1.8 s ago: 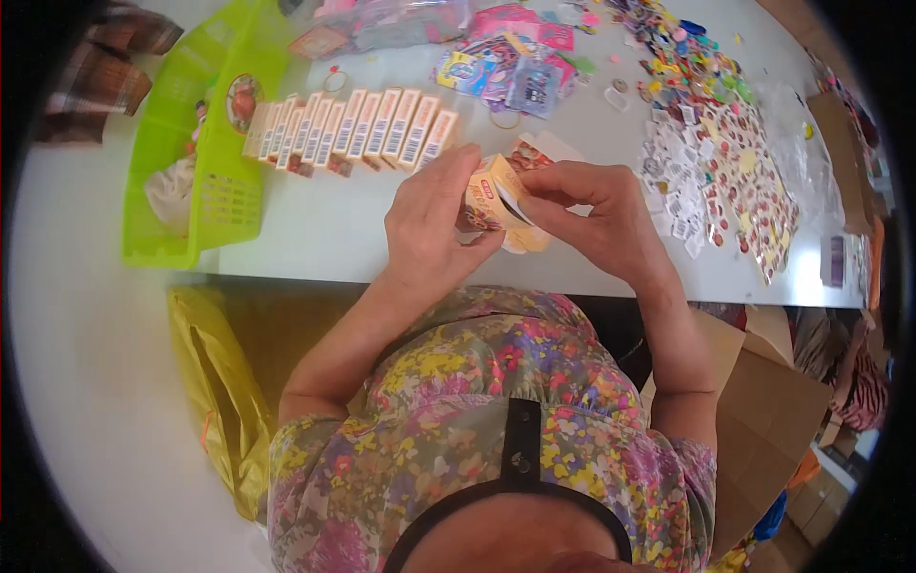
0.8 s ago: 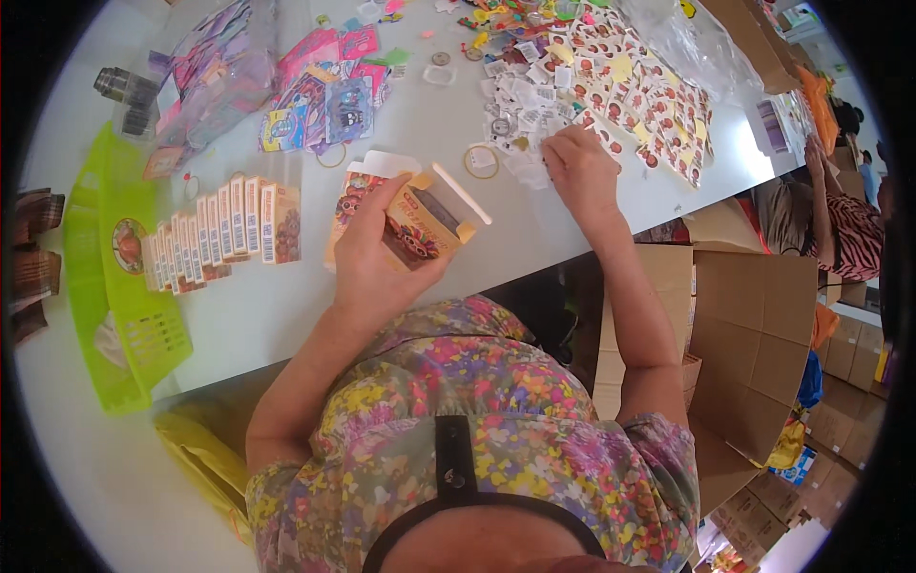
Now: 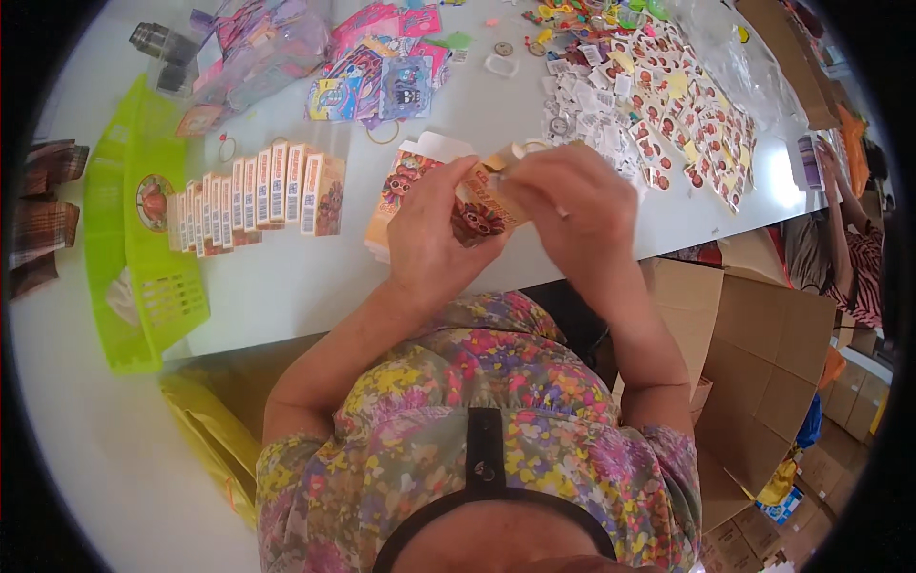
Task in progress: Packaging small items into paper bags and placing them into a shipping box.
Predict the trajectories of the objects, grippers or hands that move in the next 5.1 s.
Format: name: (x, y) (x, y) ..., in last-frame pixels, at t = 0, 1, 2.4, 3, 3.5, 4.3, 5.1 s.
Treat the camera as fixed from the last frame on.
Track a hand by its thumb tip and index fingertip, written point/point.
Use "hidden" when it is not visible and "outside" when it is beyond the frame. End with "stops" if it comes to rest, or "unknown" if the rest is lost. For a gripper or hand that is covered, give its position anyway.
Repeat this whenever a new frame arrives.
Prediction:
orange cartoon carton: (484, 205) (498, 206) (435, 204) (412, 210) (451, 277) (456, 302) (527, 249)
stack of flat orange cartons: (401, 201) (401, 201) (401, 201) (401, 201) (401, 201) (401, 201) (422, 196)
left hand: (496, 231)/(470, 160) (519, 238)/(475, 160) (468, 223)/(424, 154) (476, 224)/(390, 153) (458, 288)/(438, 239) (443, 266)/(438, 260) (421, 205)/(397, 150)
right hand: (520, 182)/(519, 172) (691, 134)/(700, 132) (506, 184)/(506, 171) (481, 206)/(480, 171) (495, 264)/(485, 244) (484, 258)/(476, 252) (564, 234)/(561, 186)

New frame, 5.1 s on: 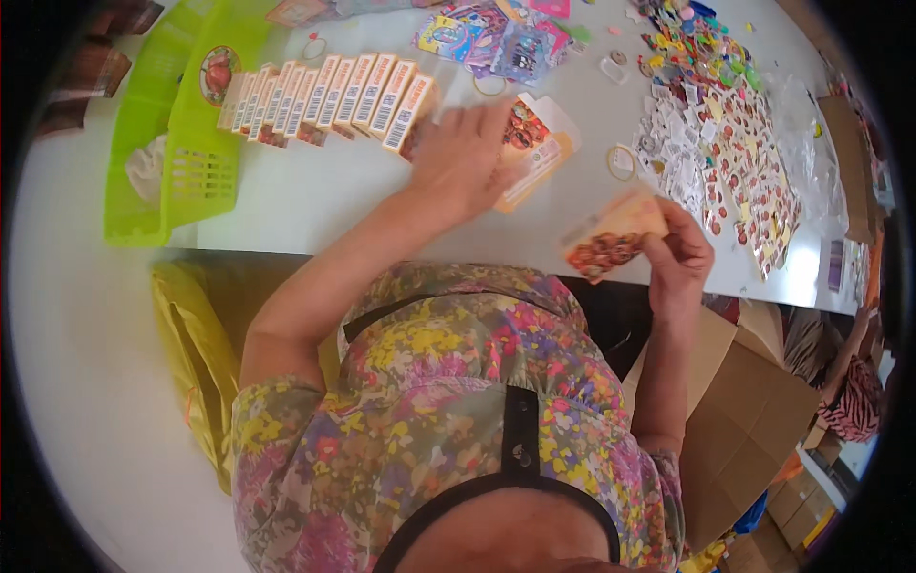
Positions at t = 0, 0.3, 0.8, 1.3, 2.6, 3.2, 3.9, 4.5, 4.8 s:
orange cartoon carton: (613, 238) (513, 98) (435, 125) stops
orange cartoon carton: (527, 143) (548, 189) (542, 186) (551, 185) (543, 246) (535, 257) (536, 270) (537, 276) (528, 191)
stack of flat orange cartons: (524, 155) (545, 200) (537, 217) (549, 237) stops
left hand: (514, 164)/(516, 104) (542, 237)/(535, 163) (537, 214)/(521, 146) (535, 199)/(530, 152) (539, 237)/(538, 186) (546, 209)/(545, 196) (538, 224)/(540, 224) (527, 239)/(544, 220) (561, 246)/(545, 146)
right hand: (639, 240)/(650, 197) (556, 110)/(542, 67) (523, 129)/(515, 91) (583, 190)/(597, 151) (579, 234)/(584, 202) (577, 224)/(573, 210) (573, 256)/(571, 247) (585, 268)/(585, 249) (574, 196)/(565, 195)

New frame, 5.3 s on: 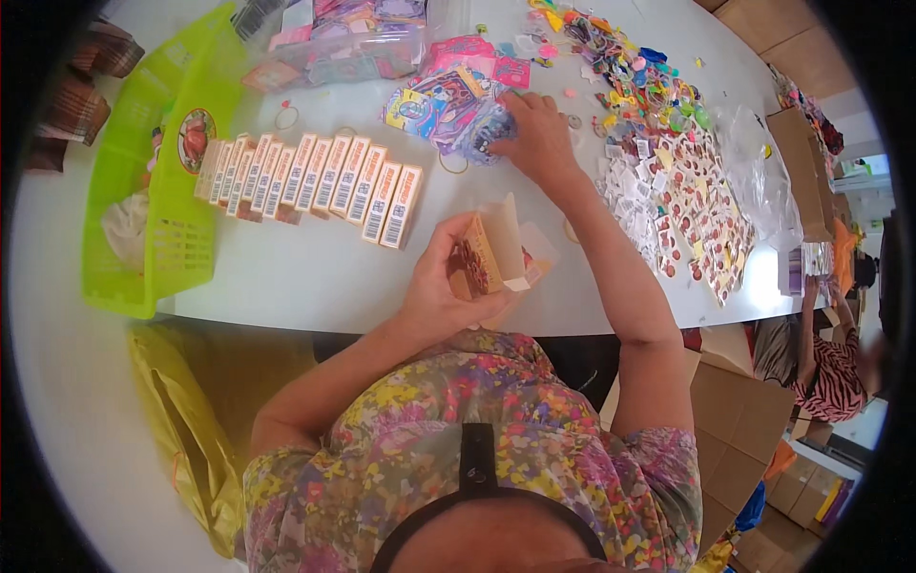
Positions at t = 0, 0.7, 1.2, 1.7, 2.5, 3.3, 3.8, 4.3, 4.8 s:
orange cartoon carton: (484, 255) (511, 247) (508, 267) (514, 255) (524, 236) (511, 232) (517, 233) (521, 233) (501, 222)
blue cartoon packet: (488, 130) (587, 237) (557, 247) (540, 240) (549, 210) (536, 216) (544, 218) (545, 205) (541, 202)
small cartoon sticker: hidden hidden hidden (673, 173) (568, 216) hidden hidden hidden hidden
left hand: (510, 302)/(485, 216) (511, 266)/(502, 208) (517, 288)/(519, 225) (528, 286)/(517, 213) (523, 262)/(516, 201) (522, 262)/(499, 198) (524, 262)/(504, 196) (523, 260)/(508, 196) (518, 251)/(487, 187)
right hand: (501, 139)/(506, 103) (618, 230)/(626, 224) (568, 267)/(574, 261) (673, 179)/(677, 173) (570, 226)/(569, 206) (633, 190)/(637, 185) (637, 205)/(635, 195) (570, 223)/(557, 196) (541, 193)/(538, 185)

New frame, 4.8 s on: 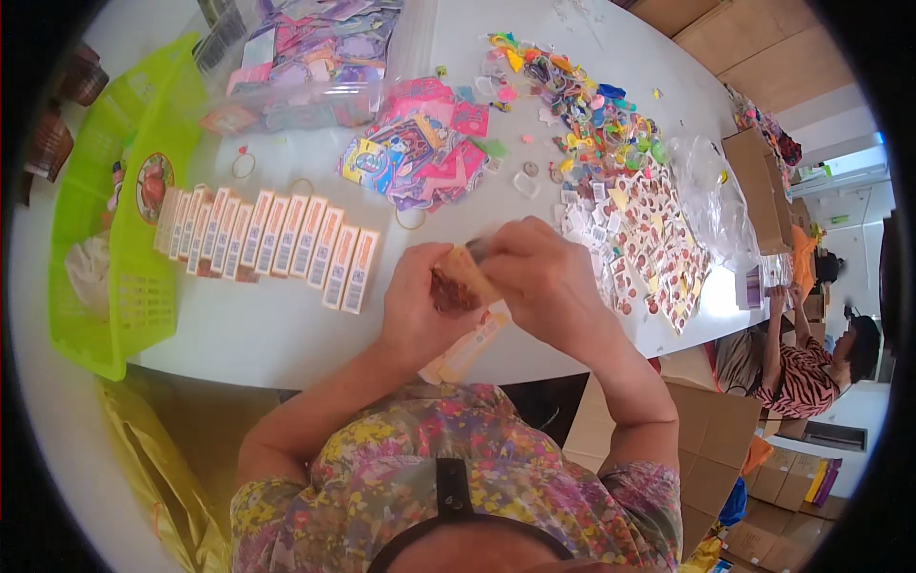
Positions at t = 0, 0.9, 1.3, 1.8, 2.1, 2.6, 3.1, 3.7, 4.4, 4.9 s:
orange cartoon carton: (461, 281) (468, 273) (468, 285) (476, 309) (476, 309) (480, 312) (471, 305) (457, 373) (463, 385) (461, 385)
blue cartoon packet: (499, 261) (492, 257) (485, 253) (493, 270) (498, 280) (496, 281) (491, 266) hidden hidden hidden
small pink trinket: hidden (533, 140) (492, 263) hidden hidden hidden hidden hidden hidden hidden
left hand: (478, 307)/(446, 248) (482, 307)/(450, 245) (475, 309)/(448, 251) (486, 329)/(459, 275) (490, 327)/(460, 273) (500, 328)/(462, 264) (495, 326)/(460, 266) (456, 368)/(452, 348) (466, 351)/(460, 334) (451, 388)/(456, 366)
right hand: (501, 258)/(498, 250) (538, 152)/(533, 141) (510, 272)/(502, 255) (519, 305)/(506, 290) (521, 305)/(506, 282) (526, 299)/(535, 274) (506, 299)/(541, 261) (497, 340)/(495, 329) (485, 352)/(482, 347) (482, 378)/(480, 358)

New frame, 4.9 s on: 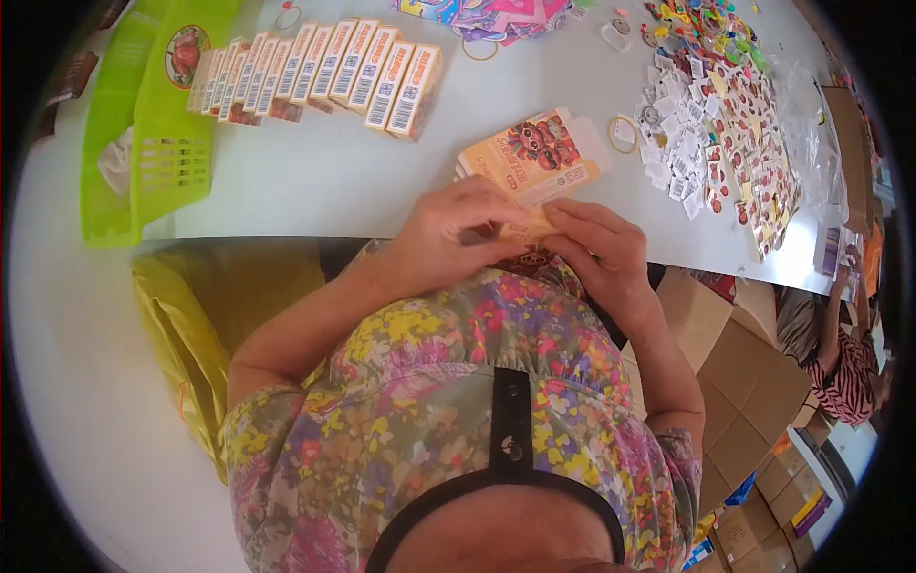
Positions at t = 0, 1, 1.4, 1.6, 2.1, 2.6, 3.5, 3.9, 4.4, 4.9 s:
orange cartoon carton: (527, 236) (525, 242) (503, 195) (483, 91) (472, 82) (453, 65) (448, 92) stops
orange cartoon carton: (530, 155) (530, 155) (530, 155) (530, 155) (530, 155) (532, 166) (579, 197) (565, 270) (547, 248) (556, 272)
left hand: (512, 247)/(522, 217) (514, 248)/(511, 209) (504, 203)/(513, 171) (479, 129)/(493, 101) (468, 131)/(467, 106) (467, 111)/(472, 95) (522, 182)/(538, 96) (584, 301)/(611, 225) (569, 207)/(561, 142) (551, 228)/(556, 169)
right hand: (551, 241)/(552, 214) (536, 242)/(525, 214) (543, 183)/(528, 149) (500, 89)/(479, 61) (559, 141)/(567, 95) (568, 161)/(584, 117) (625, 148)/(625, 135) (625, 178)/(637, 136) (601, 197)/(612, 175) (597, 215)/(598, 197)

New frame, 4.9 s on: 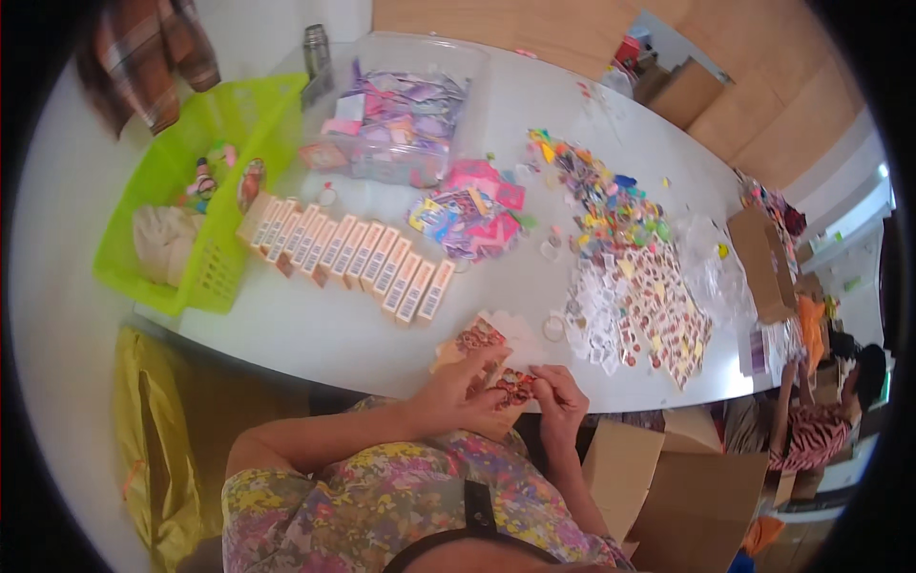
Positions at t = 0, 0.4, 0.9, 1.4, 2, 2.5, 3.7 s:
orange cartoon carton: (507, 397) (510, 402) (495, 398) (494, 400) (512, 401) (498, 359) (494, 350)
left hand: (499, 391)/(503, 349) (504, 400)/(509, 376) (501, 369)/(501, 360) (492, 368)/(498, 361) (488, 398)/(507, 369) (504, 405)/(499, 313) (505, 371)/(505, 318)
right hand: (533, 380)/(533, 368) (537, 385)/(530, 382) (528, 381)/(525, 370) (522, 378)/(518, 371) (536, 405)/(540, 386) (588, 312)/(595, 298) (540, 344)/(548, 339)

